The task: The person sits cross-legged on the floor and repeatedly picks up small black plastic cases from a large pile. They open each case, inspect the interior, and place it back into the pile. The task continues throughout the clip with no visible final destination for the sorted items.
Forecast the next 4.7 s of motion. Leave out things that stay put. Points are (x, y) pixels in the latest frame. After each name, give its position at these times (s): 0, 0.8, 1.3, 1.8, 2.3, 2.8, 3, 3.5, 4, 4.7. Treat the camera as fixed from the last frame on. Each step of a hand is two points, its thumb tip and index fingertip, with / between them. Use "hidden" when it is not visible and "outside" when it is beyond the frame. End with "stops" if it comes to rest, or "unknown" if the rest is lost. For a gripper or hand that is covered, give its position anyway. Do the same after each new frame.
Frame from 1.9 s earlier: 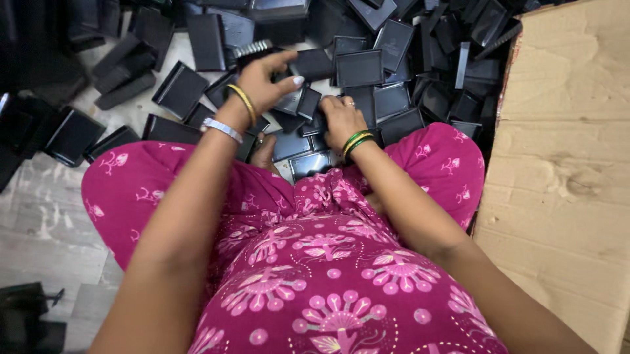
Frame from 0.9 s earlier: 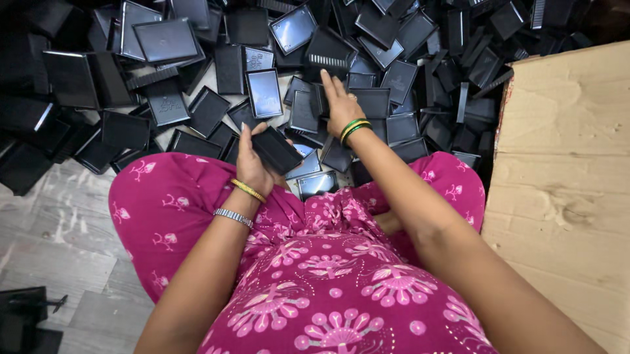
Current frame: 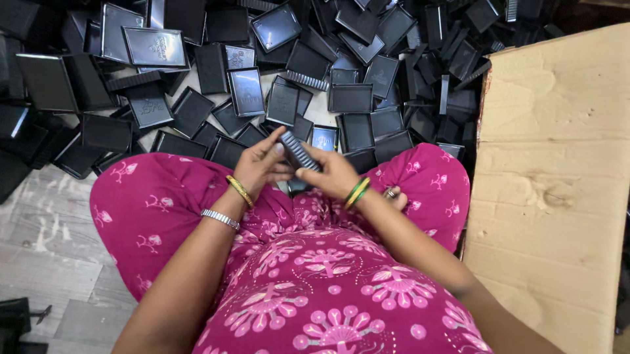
black plastic case half: (324, 139) (324, 139) (312, 128) (308, 129) (276, 142) (285, 146) (289, 153) (342, 138) hidden hidden
black ribbed case half: (350, 97) (350, 97) (350, 97) (350, 97) (327, 106) (294, 144) (296, 151) (346, 136) hidden hidden
black plastic case half: (355, 131) (355, 131) (355, 131) (355, 131) (355, 131) (355, 131) (355, 131) (355, 131) (355, 131) (258, 140)
left hand: (283, 152)/(281, 128) (273, 134)/(277, 130) (275, 140)/(279, 135) (287, 149)/(293, 146) (287, 148)/(277, 126) (290, 151)/(279, 118) (292, 154)/(282, 122) (289, 149)/(291, 134) (279, 140)/(288, 136) (230, 126)/(251, 116)
right hand: (301, 172)/(295, 146) (436, 97)/(437, 94) (311, 145)/(314, 146) (315, 152)/(326, 116) (324, 138)/(336, 104) (303, 158)/(299, 133) (292, 176)/(294, 136) (360, 147)/(359, 149) (386, 111)/(397, 106) (266, 107)/(280, 105)

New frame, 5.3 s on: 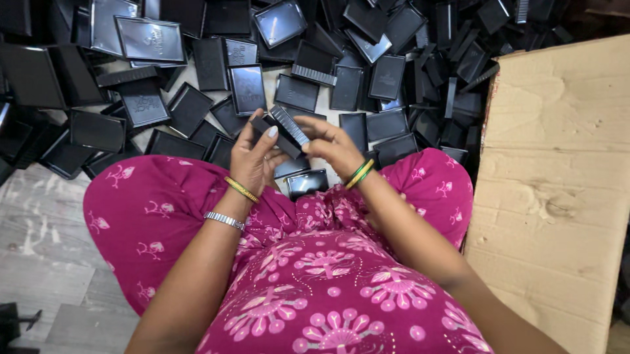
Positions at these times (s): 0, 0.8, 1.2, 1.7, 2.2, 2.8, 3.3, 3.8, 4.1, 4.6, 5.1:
black plastic case half: (275, 136) (290, 152) (389, 116) hidden hidden hidden hidden hidden hidden hidden hidden
black ribbed case half: (289, 127) (295, 149) (392, 115) hidden hidden hidden hidden hidden hidden hidden hidden
black plastic case half: (352, 130) (352, 130) (352, 130) (352, 130) (279, 145) (278, 141) (288, 145) (430, 91) hidden hidden hidden
black ribbed case half: hidden (306, 124) (306, 124) (306, 124) (306, 124) (305, 125) (294, 143) (434, 90) hidden hidden hidden
black plastic case half: hidden hidden hidden hidden hidden hidden (300, 130) (300, 130) (300, 130) (293, 128) (270, 150)
left hand: (269, 131)/(262, 111) (292, 148)/(290, 130) (265, 131)/(267, 117) (272, 135)/(281, 132) (277, 136)/(278, 120) (273, 135)/(265, 112) (287, 145)/(276, 116) (254, 125)/(259, 113) (255, 123)/(266, 116) (264, 129)/(263, 120) (250, 127)/(267, 121)
right hand: (309, 145)/(299, 117) (290, 173)/(297, 133) (417, 119)/(413, 117) (370, 122)/(377, 120) (296, 156)/(303, 158) (318, 131)/(318, 110) (297, 167)/(294, 137) (443, 110)/(439, 117) (503, 86)/(501, 80) (291, 147)/(298, 143) (312, 95)/(317, 82)

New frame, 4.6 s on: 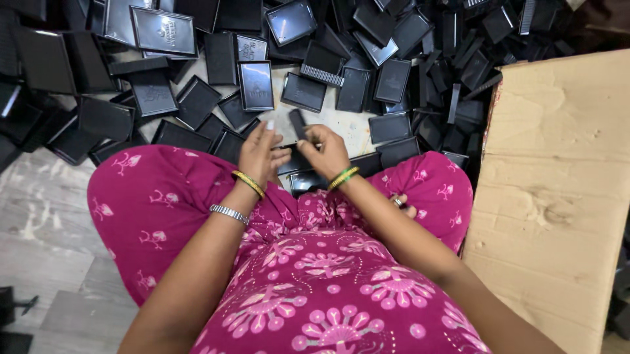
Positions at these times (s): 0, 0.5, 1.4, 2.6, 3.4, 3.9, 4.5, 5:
black plastic case half: (298, 126) (275, 147) (296, 149) hidden hidden hidden hidden hidden
black ribbed case half: (323, 65) (318, 75) (303, 147) hidden hidden hidden hidden hidden
black plastic case half: (352, 89) (352, 89) (352, 89) (348, 103) (276, 133) (279, 133) (288, 143) (344, 139)
black ribbed case half: (303, 91) (303, 91) (303, 91) (303, 91) (310, 110) (317, 111) (296, 139) (346, 136)
left hand: (270, 125)/(269, 117) (256, 123)/(274, 118) (293, 140)/(291, 121) (273, 128)/(288, 126) (258, 121)/(266, 105) (279, 127)/(266, 104) (294, 142)/(283, 114) (282, 129)/(285, 119)
right hand: (296, 144)/(303, 140) (319, 95)/(324, 82) (298, 169)/(299, 132) (334, 114)/(340, 113) (312, 131)/(309, 100) (311, 134)/(312, 102) (302, 158)/(299, 131) (359, 139)/(359, 143)

